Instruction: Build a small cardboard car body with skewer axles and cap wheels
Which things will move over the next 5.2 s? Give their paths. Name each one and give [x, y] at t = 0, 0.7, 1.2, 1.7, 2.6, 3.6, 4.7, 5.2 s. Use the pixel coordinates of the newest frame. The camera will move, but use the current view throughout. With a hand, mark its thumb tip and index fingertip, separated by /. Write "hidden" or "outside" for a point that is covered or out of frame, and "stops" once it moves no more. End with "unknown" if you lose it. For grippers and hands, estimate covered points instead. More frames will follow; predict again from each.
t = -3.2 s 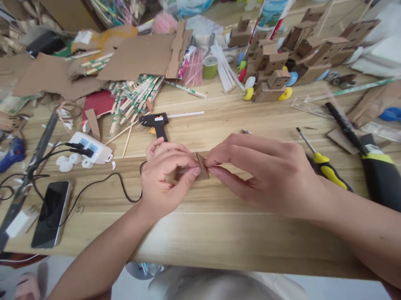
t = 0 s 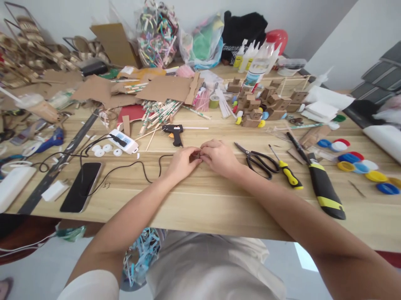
black-handled scissors: [256, 160] [256, 160] [256, 160] [256, 160] [256, 160] [256, 160] [256, 171] [244, 187]
left hand: [198, 160]/[202, 154] [196, 161]/[199, 155] [196, 162]/[198, 154] [197, 161]/[198, 154] [198, 161]/[199, 153] [196, 160]/[196, 151] [190, 157]/[198, 139] [204, 155]/[202, 155]
right hand: [199, 154]/[197, 159] [199, 155]/[196, 159] [197, 154]/[194, 160] [197, 154]/[193, 160] [209, 156]/[203, 147] [253, 140]/[249, 137] [264, 170]/[236, 179] [239, 193]/[232, 198]

